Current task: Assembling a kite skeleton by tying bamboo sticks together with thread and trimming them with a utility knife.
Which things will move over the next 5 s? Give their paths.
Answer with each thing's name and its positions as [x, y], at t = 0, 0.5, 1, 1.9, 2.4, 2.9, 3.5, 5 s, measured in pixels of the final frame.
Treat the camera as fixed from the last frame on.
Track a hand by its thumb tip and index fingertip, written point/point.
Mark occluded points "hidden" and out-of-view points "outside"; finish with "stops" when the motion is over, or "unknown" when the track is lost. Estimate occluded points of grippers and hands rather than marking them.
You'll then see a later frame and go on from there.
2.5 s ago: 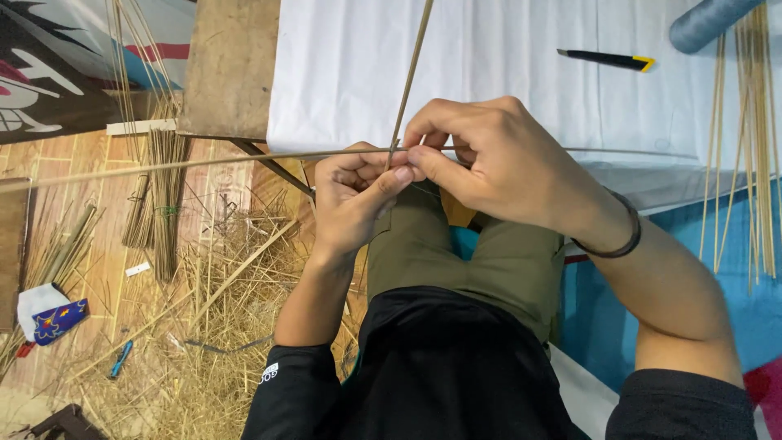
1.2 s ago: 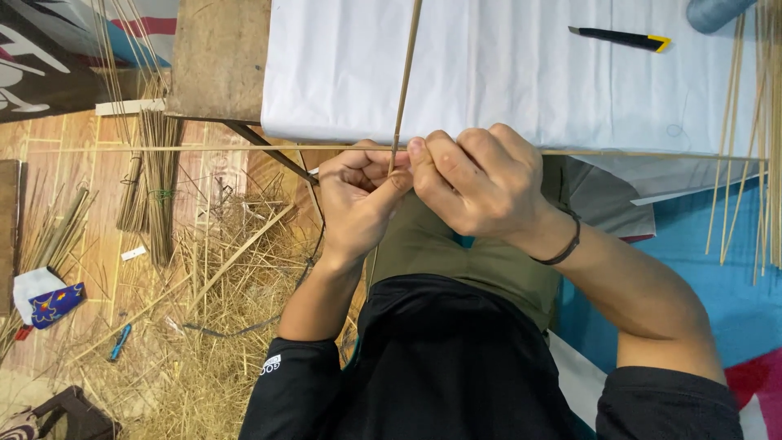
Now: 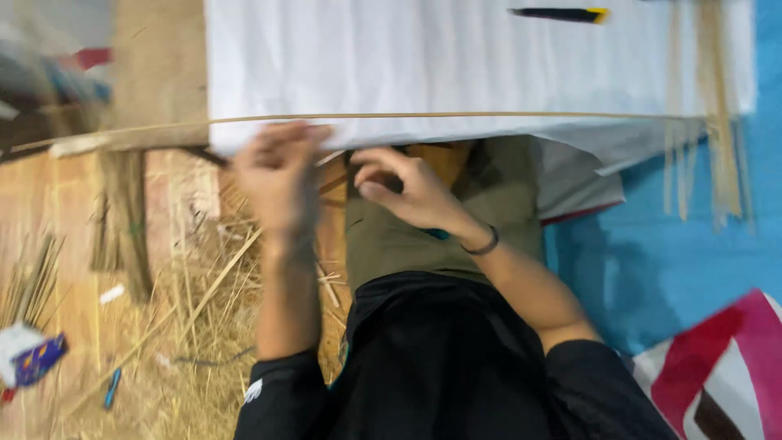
crossed bamboo kite frame: [287, 117] [251, 90] [214, 62] outside outside outside outside outside
left hand: [323, 129]/[305, 127] [166, 107]/[145, 120] [317, 81]/[292, 77] outside [319, 55]/[309, 47] [319, 58]/[314, 56] [318, 62]/[319, 62] [328, 60]/[319, 57]
right hand: [362, 186]/[352, 158] [599, 47]/[586, 59] [706, 5]/[696, 10] [426, 268]/[411, 269] [416, 220]/[403, 208] [387, 223]/[377, 212] [390, 224]/[380, 214] [410, 185]/[400, 178]

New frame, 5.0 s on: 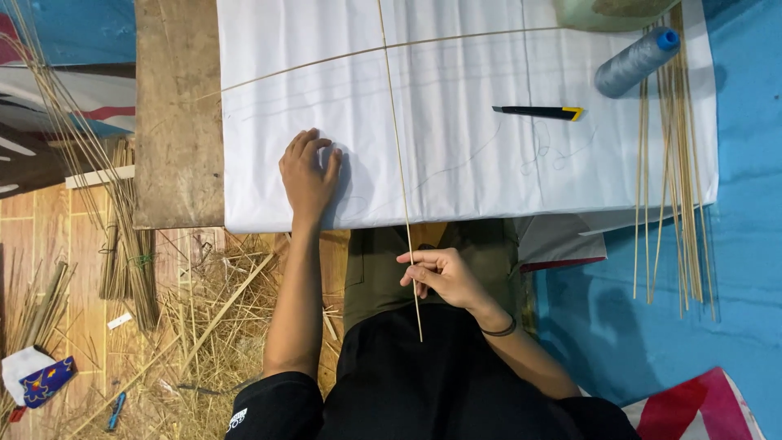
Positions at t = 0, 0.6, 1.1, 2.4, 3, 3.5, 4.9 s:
crossed bamboo kite frame: [385, 46] [384, 46] outside [375, 23] [400, 12] [410, 64] [368, 53]
left hand: [336, 149]/[329, 145] [339, 150]/[330, 146] [358, 66]/[374, 63] [347, 23]/outside [399, 46]/[407, 37] [404, 103]/[412, 92] [361, 55]/[362, 46]
right hand: [408, 269]/[399, 258] [407, 263]/[398, 254] [408, 256]/[398, 244] [414, 266]/[411, 264] [548, 161]/[566, 151] [480, 51]/[464, 59] [458, 182]/[457, 179]

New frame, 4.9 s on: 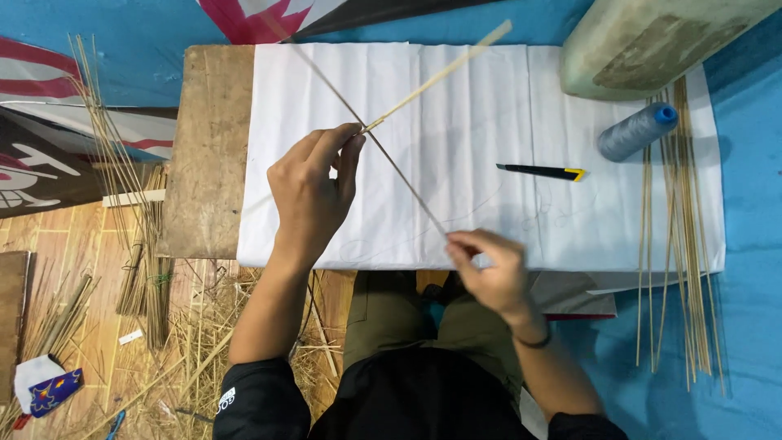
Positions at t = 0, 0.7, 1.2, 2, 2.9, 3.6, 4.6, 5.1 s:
crossed bamboo kite frame: [365, 128] [283, 156] [162, 178] [223, 138] [296, 153] [321, 161] [323, 123] [325, 120]
black and yellow utility knife: [541, 171] [541, 171] [541, 171] [541, 171] [549, 92] [558, 100] stops
thin gray thread strand: [524, 201] [524, 201] [524, 201] [524, 201] [524, 201] [485, 211] [501, 165] [502, 156]
left hand: [357, 134]/[358, 126] [281, 161]/[288, 146] [165, 178]/[174, 164] [233, 139]/[219, 124] [306, 163]/[290, 141] [327, 174]/[324, 156] [468, 136]/[460, 139] [461, 133]/[461, 134]
right hand: [447, 242]/[445, 239] [407, 234]/[407, 230] [363, 253]/[366, 255] [709, 141]/[714, 143] [560, 100]/[516, 107] [488, 186]/[487, 188] [489, 130]/[485, 132] [489, 132]/[484, 133]

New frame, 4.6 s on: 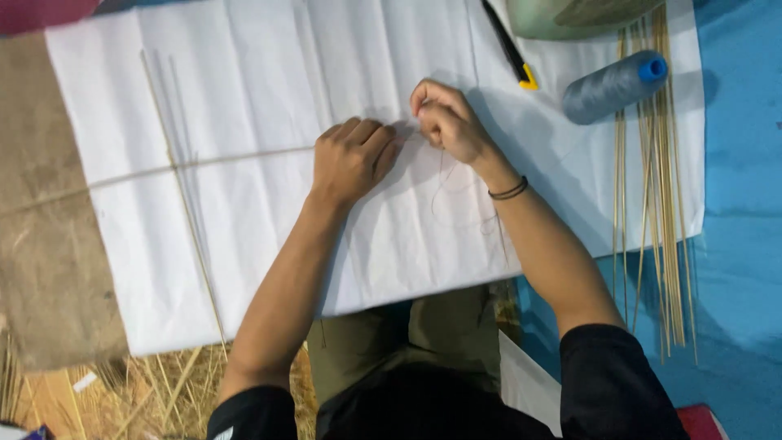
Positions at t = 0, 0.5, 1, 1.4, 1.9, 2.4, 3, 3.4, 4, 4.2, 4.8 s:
thin gray thread strand: [446, 196] [446, 171] [440, 168] stops
left hand: [397, 134]/[388, 137] [388, 125]/[389, 126] [384, 120]/[393, 117] [382, 122]/[391, 124] [379, 122]/[385, 122] stops
right hand: [425, 113]/[420, 117] [425, 112]/[418, 116] [425, 112]/[416, 115] [423, 114]/[413, 115] [406, 121]/[402, 124] [405, 117]/[401, 122] [403, 119]/[402, 123] [404, 118]/[400, 122] [402, 120]/[398, 123] stops

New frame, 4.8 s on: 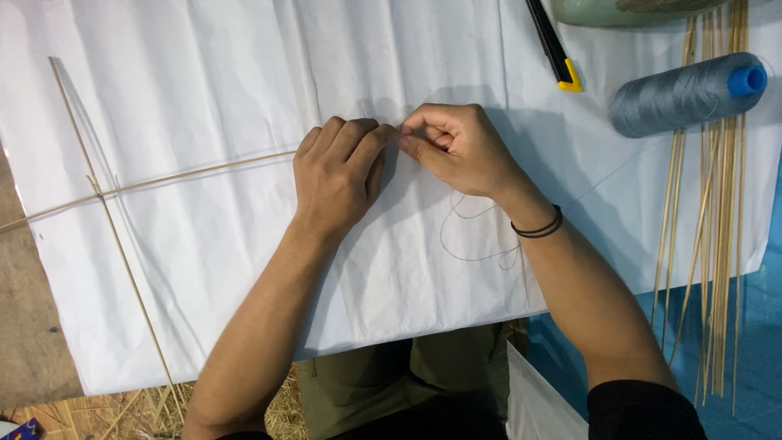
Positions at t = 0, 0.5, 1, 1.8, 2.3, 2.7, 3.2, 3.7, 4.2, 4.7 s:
crossed bamboo kite frame: [100, 196] [99, 189] [99, 196] [98, 193] [97, 201] [97, 193] [92, 211] [94, 211] [95, 203] [89, 201]

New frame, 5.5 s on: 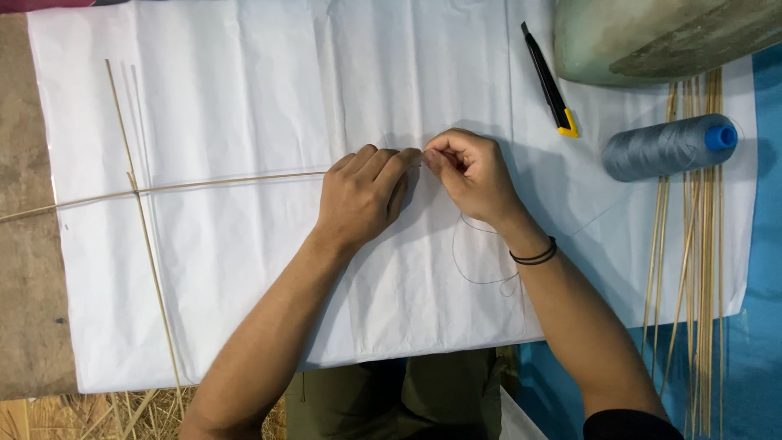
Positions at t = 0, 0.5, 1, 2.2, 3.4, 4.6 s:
crossed bamboo kite frame: [137, 192] [134, 202] [139, 199] [133, 205] [128, 214] [131, 219]
left hand: [406, 163]/[412, 160] [401, 161]/[408, 159] [403, 165]/[410, 163] [396, 157]/[408, 151] [391, 155]/[400, 151] [389, 155]/[401, 152]
right hand: [430, 150]/[422, 160] [421, 169]/[419, 174] [426, 155]/[418, 163] [416, 167]/[410, 170] [419, 164]/[402, 165] [432, 163]/[431, 137]

